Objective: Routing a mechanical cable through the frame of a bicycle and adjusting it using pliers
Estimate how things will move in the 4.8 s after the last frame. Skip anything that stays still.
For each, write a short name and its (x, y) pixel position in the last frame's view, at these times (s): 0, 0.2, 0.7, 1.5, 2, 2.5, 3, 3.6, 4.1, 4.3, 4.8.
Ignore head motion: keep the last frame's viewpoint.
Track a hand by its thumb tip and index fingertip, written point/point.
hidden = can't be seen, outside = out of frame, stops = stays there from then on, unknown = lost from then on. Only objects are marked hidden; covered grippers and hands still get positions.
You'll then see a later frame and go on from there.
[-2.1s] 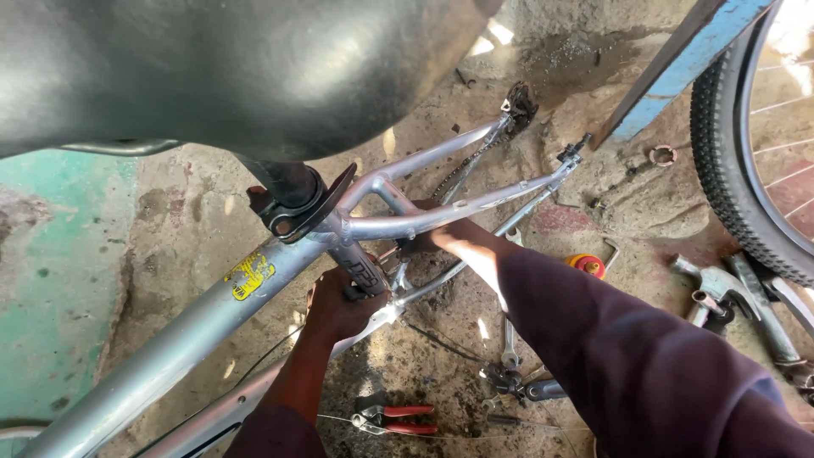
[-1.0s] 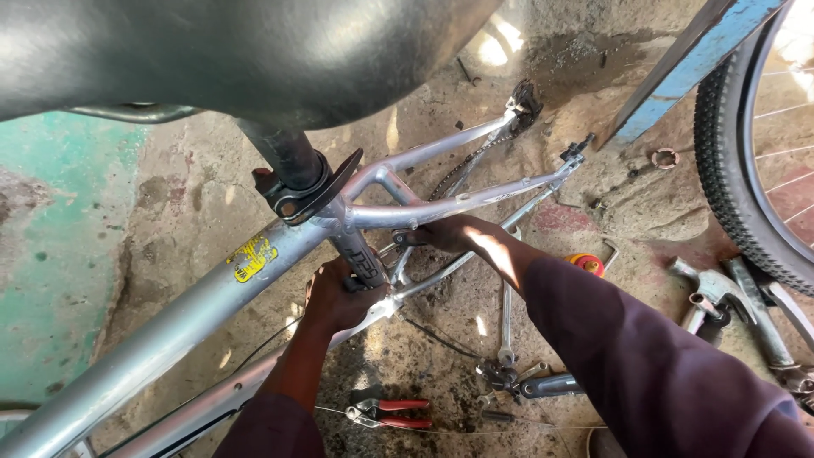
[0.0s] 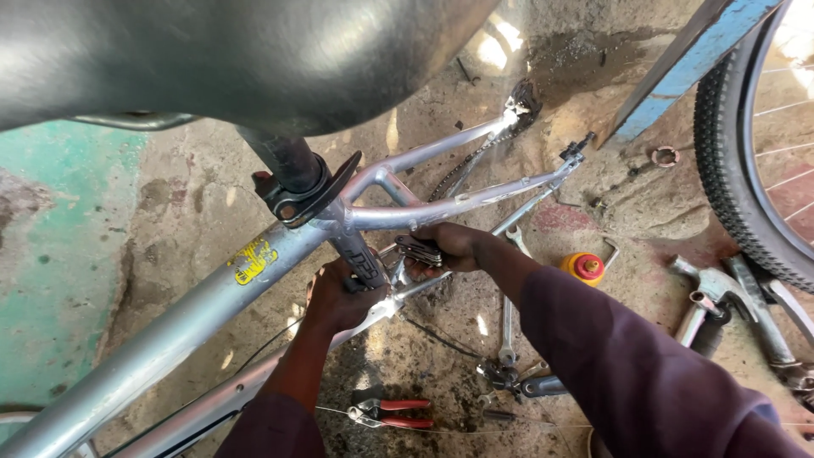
folding hex key multi-tool: (420, 251) (419, 249) (417, 231) (419, 249) (409, 241) (412, 239) (416, 238) (431, 235) (415, 233) (415, 220) (440, 251)
left hand: (386, 294)/(378, 270) (384, 293)/(375, 270) (392, 289)/(384, 273) (390, 293)/(380, 269) (390, 292)/(380, 269) (392, 289)/(381, 269) (393, 291)/(383, 270) (392, 290)/(384, 276) (388, 289)/(377, 274) (392, 280)/(379, 261) (403, 275)/(380, 250)
right hand: (414, 230)/(405, 258) (409, 230)/(406, 257) (401, 236)/(406, 224) (410, 226)/(407, 249) (405, 241)/(392, 217) (398, 249)/(404, 246) (402, 244)/(408, 243) (417, 225)/(420, 233) (411, 227)/(401, 194) (410, 236)/(414, 221) (437, 244)/(446, 228)

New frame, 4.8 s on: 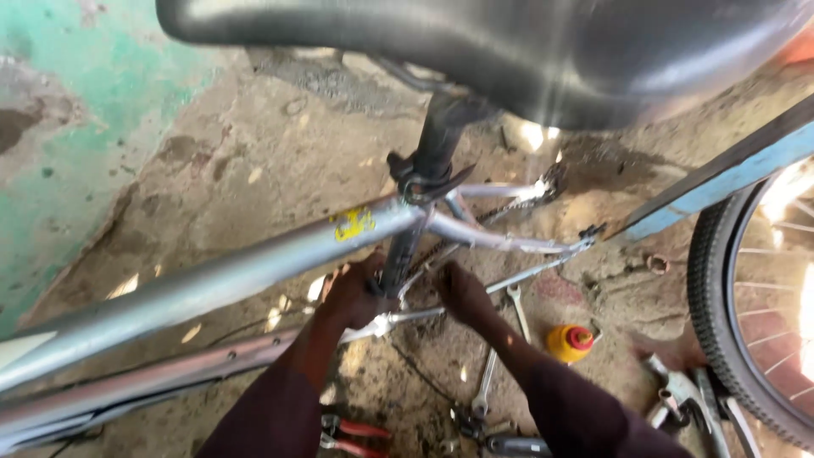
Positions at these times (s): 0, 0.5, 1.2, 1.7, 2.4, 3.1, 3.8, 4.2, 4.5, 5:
folding hex key multi-tool: (436, 292) (450, 328) hidden hidden hidden hidden hidden hidden hidden hidden
left hand: (406, 303)/(389, 273) (400, 302)/(391, 272) (397, 300)/(390, 272) (402, 300)/(390, 274) (399, 303)/(390, 277) (397, 305)/(389, 278) (401, 307)/(386, 275) (396, 308)/(386, 288) (399, 311)/(388, 296) (405, 311)/(393, 299)
right hand: (434, 284)/(445, 272) (452, 335)/(459, 328) (439, 321)/(443, 318) (396, 260)/(397, 266) (389, 273)/(392, 275) (391, 278)/(390, 278) (405, 267)/(400, 282) (399, 270)/(391, 262) (400, 275)/(400, 272) (422, 256)/(417, 259)

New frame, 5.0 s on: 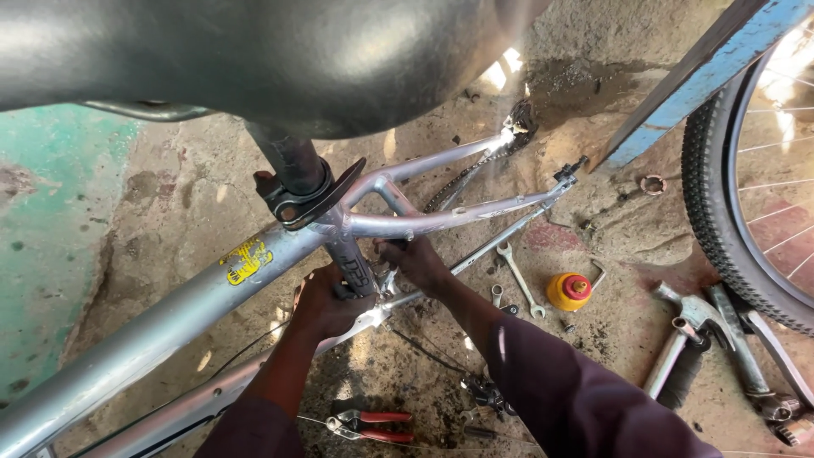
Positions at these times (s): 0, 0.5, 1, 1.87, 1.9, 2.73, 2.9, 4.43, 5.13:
left hand: (371, 304)/(358, 294) (371, 295)/(357, 285) (342, 367)/(316, 324) outside/(321, 455) outside/(319, 454) outside outside outside outside
right hand: (380, 245)/(377, 248) (383, 285)/(384, 273) (410, 317)/(413, 317) (439, 369)/(438, 357) (437, 376)/(436, 365) (450, 435)/(433, 415) (449, 440)/(439, 423) (490, 437)/(481, 441) (479, 363)/(478, 359)

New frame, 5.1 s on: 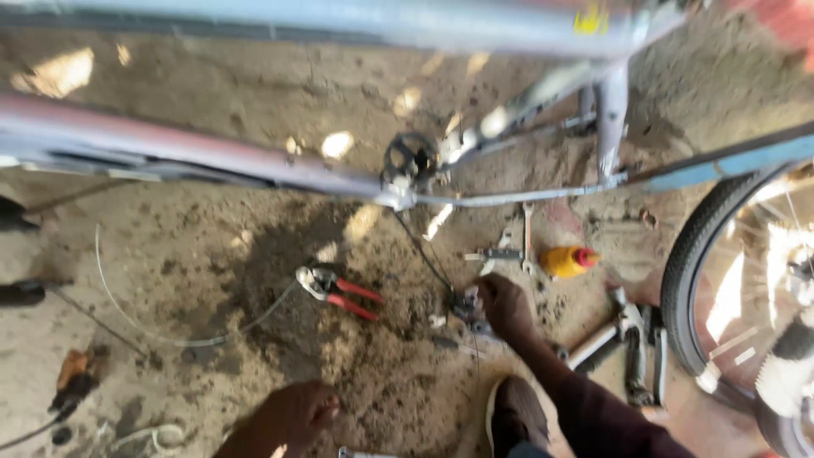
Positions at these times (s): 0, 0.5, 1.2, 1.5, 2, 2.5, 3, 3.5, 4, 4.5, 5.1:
small dark metal clamp part: hidden hidden hidden hidden (354, 327) (364, 279) (218, 251) (324, 261) (361, 283) (353, 278) (350, 275)
right hand: (478, 284)/(475, 282) (446, 270)/(450, 273) (406, 310)/(403, 305) outside/(398, 448) (382, 334)/(379, 346) (379, 298)/(368, 316) (467, 331)/(470, 345) (428, 299)/(429, 301) (375, 290)/(373, 282) (372, 294)/(373, 267) (367, 296)/(374, 253)

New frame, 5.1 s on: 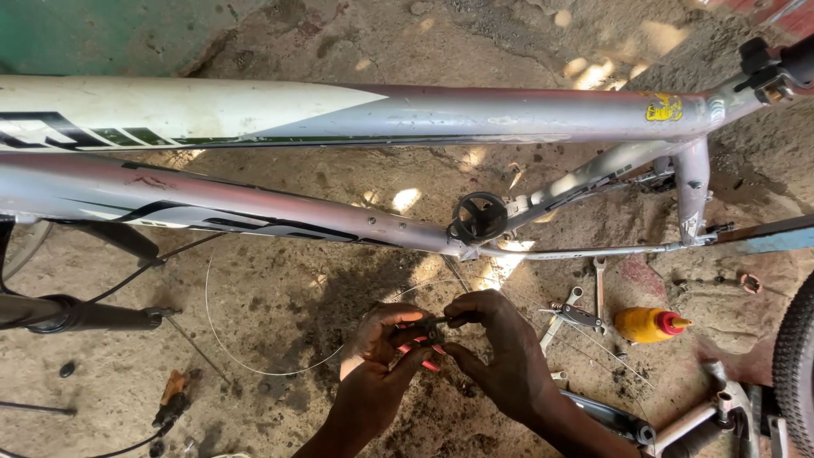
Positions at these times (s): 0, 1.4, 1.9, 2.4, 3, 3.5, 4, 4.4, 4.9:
small dark metal clamp part: (430, 329) (419, 332) (423, 341) (420, 368) (421, 364) (421, 356) (426, 343) (427, 342) (354, 347)
left hand: (422, 352)/(423, 323) (424, 356)/(426, 320) (418, 350)/(437, 330) (405, 348)/(422, 365) (405, 350)/(428, 363) (419, 364)/(432, 348) (428, 373)/(420, 335) (423, 370)/(424, 334) (363, 356)/(364, 328)
right hand: (447, 352)/(454, 309) (444, 345)/(440, 338) (433, 368)/(436, 357) (425, 397)/(432, 344) (428, 389)/(431, 338) (433, 376)/(439, 361) (443, 358)/(443, 346) (447, 355)/(447, 346) (524, 307)/(532, 308)

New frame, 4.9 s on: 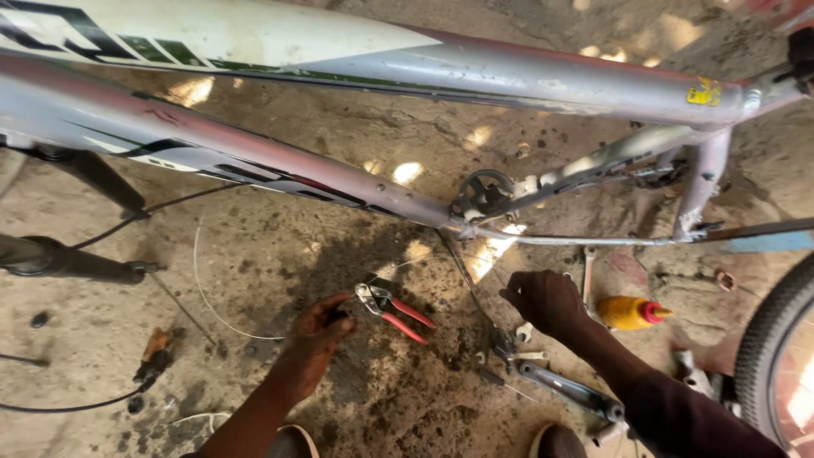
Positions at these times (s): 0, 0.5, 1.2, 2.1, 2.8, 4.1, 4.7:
small dark metal clamp part: (337, 317) (350, 325) (381, 317) (341, 292) (372, 298) (410, 350) (409, 350)
short thin steel cable piece: hidden hidden hidden hidden (502, 298) (406, 263) (402, 265)
long curved steel inner cable: (261, 337) (267, 334) (248, 347) (242, 382) stops
left hand: (347, 326)/(349, 299) (362, 333)/(369, 306) (391, 326)/(397, 303) (346, 304)/(348, 283) (384, 314)/(386, 280) (416, 375)/(412, 340) (414, 376)/(411, 340)
right hand: (509, 293)/(516, 295) (497, 265)/(507, 271) (445, 334)/(443, 336) (504, 367)/(470, 388) (507, 313)/(489, 308) (423, 327)/(410, 321) (416, 331)/(404, 327)

